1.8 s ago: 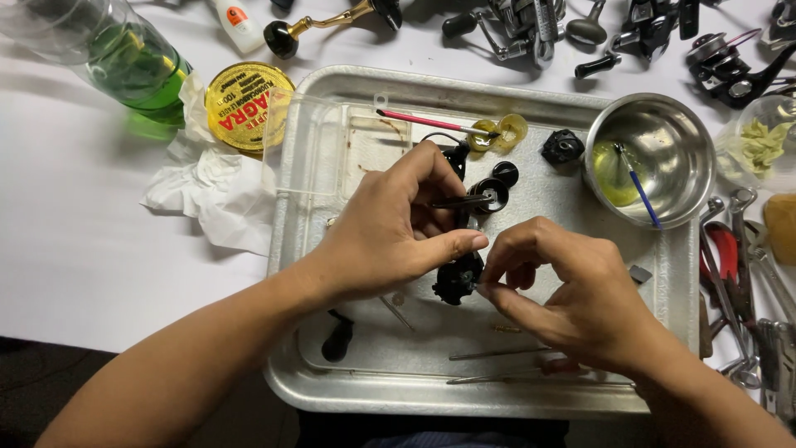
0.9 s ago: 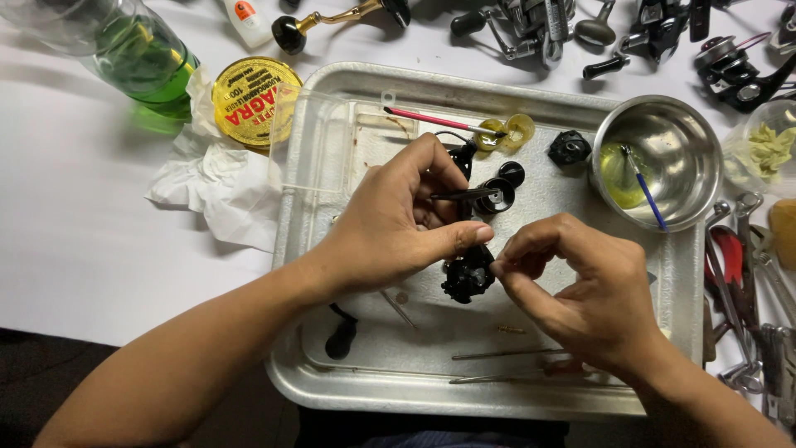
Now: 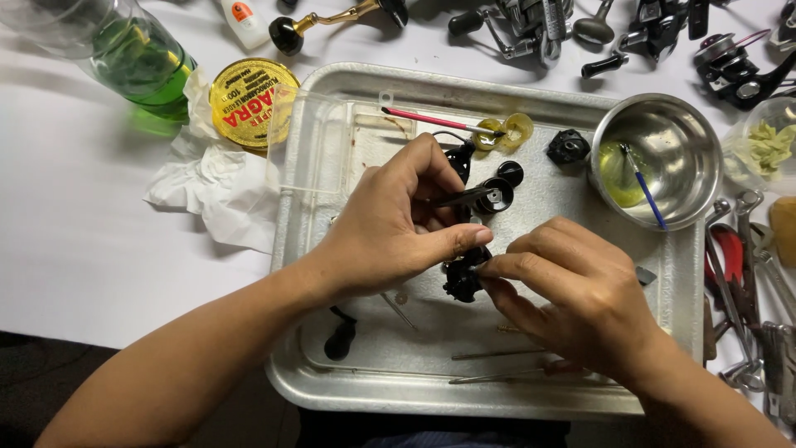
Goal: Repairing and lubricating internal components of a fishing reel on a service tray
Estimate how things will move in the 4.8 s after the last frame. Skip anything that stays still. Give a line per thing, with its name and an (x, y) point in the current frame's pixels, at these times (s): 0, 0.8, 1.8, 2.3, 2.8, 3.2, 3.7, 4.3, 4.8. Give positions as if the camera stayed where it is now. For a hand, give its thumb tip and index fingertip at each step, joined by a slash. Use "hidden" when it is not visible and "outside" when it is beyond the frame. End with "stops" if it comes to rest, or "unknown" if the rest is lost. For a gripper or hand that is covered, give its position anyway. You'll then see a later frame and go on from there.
black reel body with foot: (465, 266) (467, 264) (471, 253) (476, 251) (472, 259) (472, 263) (471, 270) (470, 279) (474, 277)
left hand: (490, 238)/(450, 197) (489, 235)/(448, 197) (483, 224)/(440, 185) (480, 221)/(438, 180) (486, 231)/(444, 190) (486, 236)/(445, 192) (486, 244)/(451, 200) (488, 250)/(458, 208) (488, 249)/(457, 206)
right hand: (484, 269)/(486, 269) (485, 269)/(483, 271) (484, 262)/(493, 259) (502, 254)/(508, 256) (488, 264)/(488, 261) (491, 263)/(493, 266) (492, 280)/(494, 272) (491, 291)/(492, 283) (494, 283)/(496, 281)

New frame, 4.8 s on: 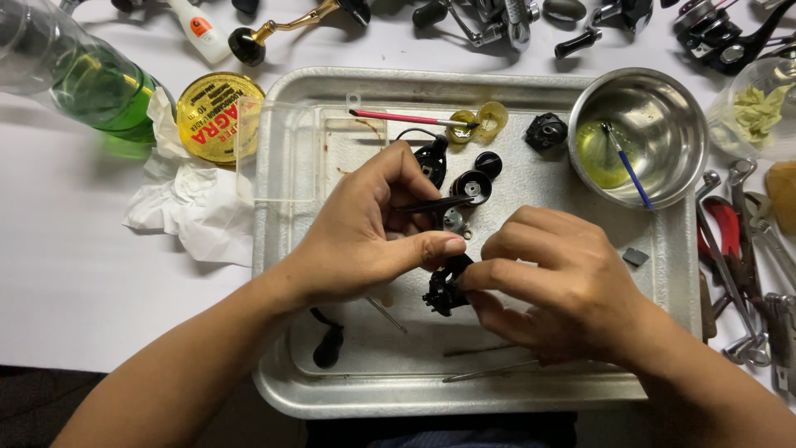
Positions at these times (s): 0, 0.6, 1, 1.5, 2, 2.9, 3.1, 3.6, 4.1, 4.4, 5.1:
black reel body with foot: (448, 276) (457, 261) (457, 256) (455, 255) (454, 254) (454, 254) (454, 254) (459, 261) (461, 273) (461, 278) (462, 291)
left hand: (461, 247)/(425, 206) (451, 231)/(415, 188) (449, 227)/(413, 184) (450, 226)/(412, 182) (449, 224)/(416, 181) (453, 226)/(418, 185) (453, 225)/(418, 187) (456, 234)/(418, 195) (459, 250)/(432, 205) (465, 258)/(439, 210) (470, 274)/(454, 223)
right hand: (466, 282)/(469, 279) (478, 300)/(486, 257) (460, 305)/(473, 244) (457, 301)/(471, 241) (464, 309)/(473, 241) (493, 261)/(475, 242) (493, 263)/(475, 242) (491, 261)/(476, 236) (481, 270)/(472, 259) (478, 277)/(468, 261) (476, 286)/(471, 279)

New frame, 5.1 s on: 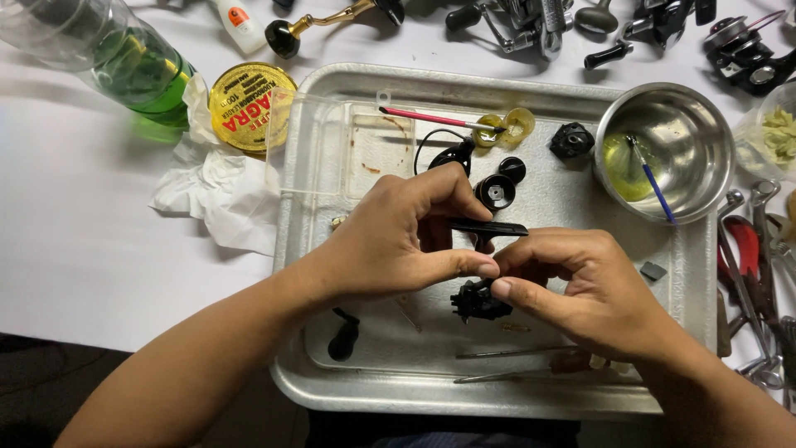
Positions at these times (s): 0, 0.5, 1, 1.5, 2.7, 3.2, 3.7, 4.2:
black reel body with foot: (483, 291) (510, 264) (517, 258) (564, 241) (546, 243) (559, 240) (541, 256) (548, 247)
left hand: (493, 274)/(480, 223) (476, 208)/(462, 178) (431, 195)/(451, 192) (390, 193)/(423, 202) (465, 229)/(472, 205) (475, 246)/(469, 201) (462, 228)/(471, 204) (356, 147)/(383, 167)
right hand: (495, 287)/(490, 280) (522, 260)/(522, 245) (535, 263)/(538, 255) (584, 244)/(589, 223) (560, 245)/(558, 232) (561, 243)/(562, 232) (540, 257)/(543, 246) (556, 249)/(560, 234)

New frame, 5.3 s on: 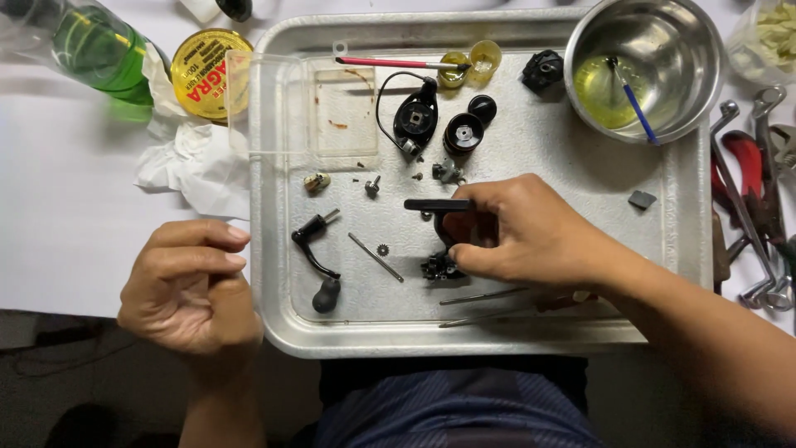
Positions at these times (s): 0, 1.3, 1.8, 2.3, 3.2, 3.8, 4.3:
brass pinion gear shaft: hidden (495, 271) (511, 249) (508, 209) (456, 150) (392, 96) (400, 103)
left hand: (233, 257)/(231, 266) (274, 261)/(289, 264) (320, 246)/(334, 242) (459, 225)/(457, 204) (439, 157)/(433, 150) (373, 110)/(366, 100) (384, 117)/(374, 110)
right hand: (458, 253)/(463, 246) (494, 284)/(501, 270) (517, 256)/(520, 247) (521, 223)/(532, 211) (513, 97)/(538, 60) (436, 42)/(424, 42) (430, 66)/(408, 39)

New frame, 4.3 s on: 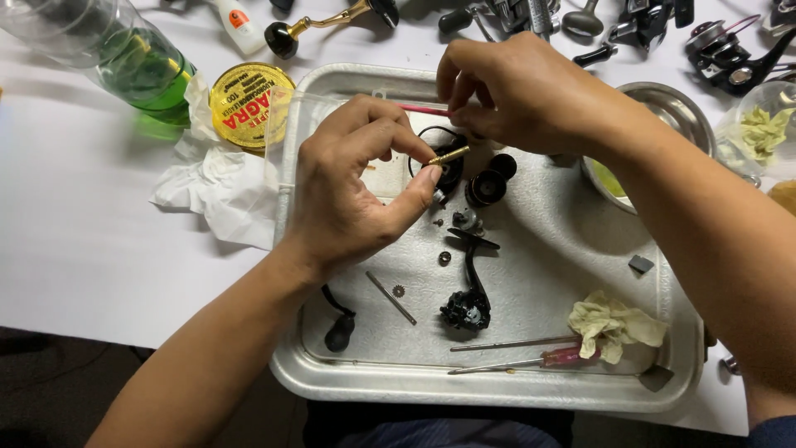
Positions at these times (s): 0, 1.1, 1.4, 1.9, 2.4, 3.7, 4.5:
brass pinion gear shaft: (449, 156) (496, 240) (499, 248) (499, 250) (501, 254) (497, 256) (489, 244)
pink-handled paintbrush: (430, 111) (683, 192) (627, 220) (620, 221) (603, 231) (618, 221) (537, 117)
left hand: (436, 167)/(429, 160) (487, 235)/(474, 228) (490, 245)/(475, 239) (491, 247)/(473, 240) (491, 250)/(478, 243) (492, 248)/(481, 243) (479, 239)/(471, 234)
right hand: (464, 120)/(447, 94) (642, 211)/(672, 185) (591, 239)/(611, 219) (587, 235)/(602, 222) (566, 248)/(581, 229) (580, 235)/(595, 220) (513, 121)/(513, 114)

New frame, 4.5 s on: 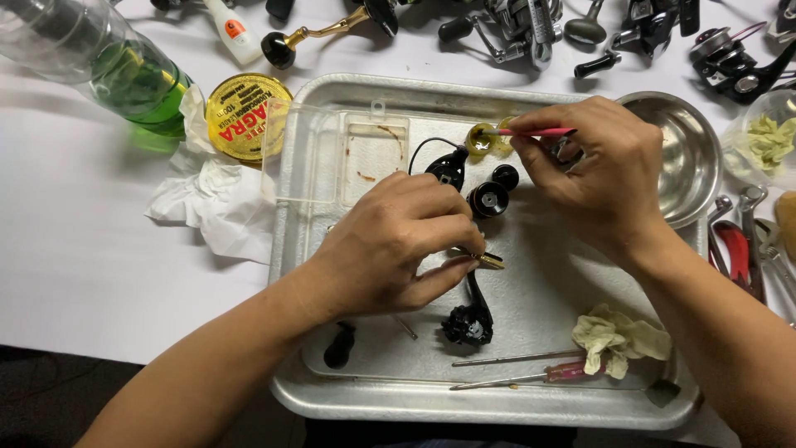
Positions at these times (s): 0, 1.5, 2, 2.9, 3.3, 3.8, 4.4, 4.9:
brass pinion gear shaft: (489, 261) (498, 263) (499, 266) stops
pink-handled paintbrush: (537, 132) (622, 242) (614, 238) (618, 246) (620, 242) (605, 257) (607, 267) (613, 262)
left hand: (479, 256)/(471, 251) (487, 257)/(484, 253) (491, 263)/(486, 256) (495, 266)/(487, 256) (495, 266)/(482, 256) (494, 266)/(479, 258) (494, 266)/(479, 258) (492, 267)/(487, 258)
right hand: (513, 133)/(514, 126) (608, 250)/(613, 237) (600, 244)/(605, 235) (603, 252)/(611, 240) (609, 255)/(619, 239) (593, 265)/(597, 260) (596, 276)/(594, 273) (598, 270)/(603, 266)

